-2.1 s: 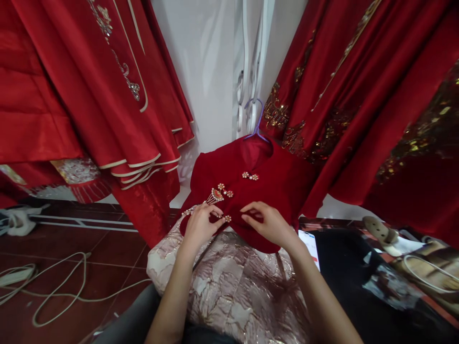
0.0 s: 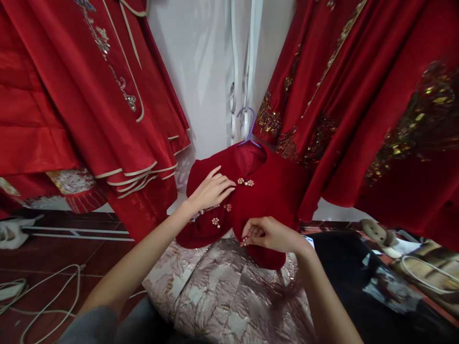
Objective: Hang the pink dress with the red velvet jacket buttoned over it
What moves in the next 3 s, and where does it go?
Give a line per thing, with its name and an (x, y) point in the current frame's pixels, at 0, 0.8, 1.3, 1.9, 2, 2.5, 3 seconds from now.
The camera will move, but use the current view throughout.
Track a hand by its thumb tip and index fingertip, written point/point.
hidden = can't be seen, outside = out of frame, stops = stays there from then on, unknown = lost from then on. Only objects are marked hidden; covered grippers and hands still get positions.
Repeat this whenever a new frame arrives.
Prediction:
red velvet jacket: (245, 201) (248, 202) (248, 201) (248, 200) (248, 201) (247, 167) (233, 179)
left hand: (233, 190)/(237, 188) (251, 184)/(248, 183) (250, 182)/(247, 183) (240, 176)/(242, 168) (230, 176)/(240, 161) (194, 156)/(197, 151) (178, 169)/(177, 166)
right hand: (246, 240)/(243, 239) (259, 249)/(255, 246) (254, 235)/(251, 233) (250, 204)/(247, 194) (245, 186)/(247, 174) (281, 169)/(300, 157) (285, 166)/(287, 167)

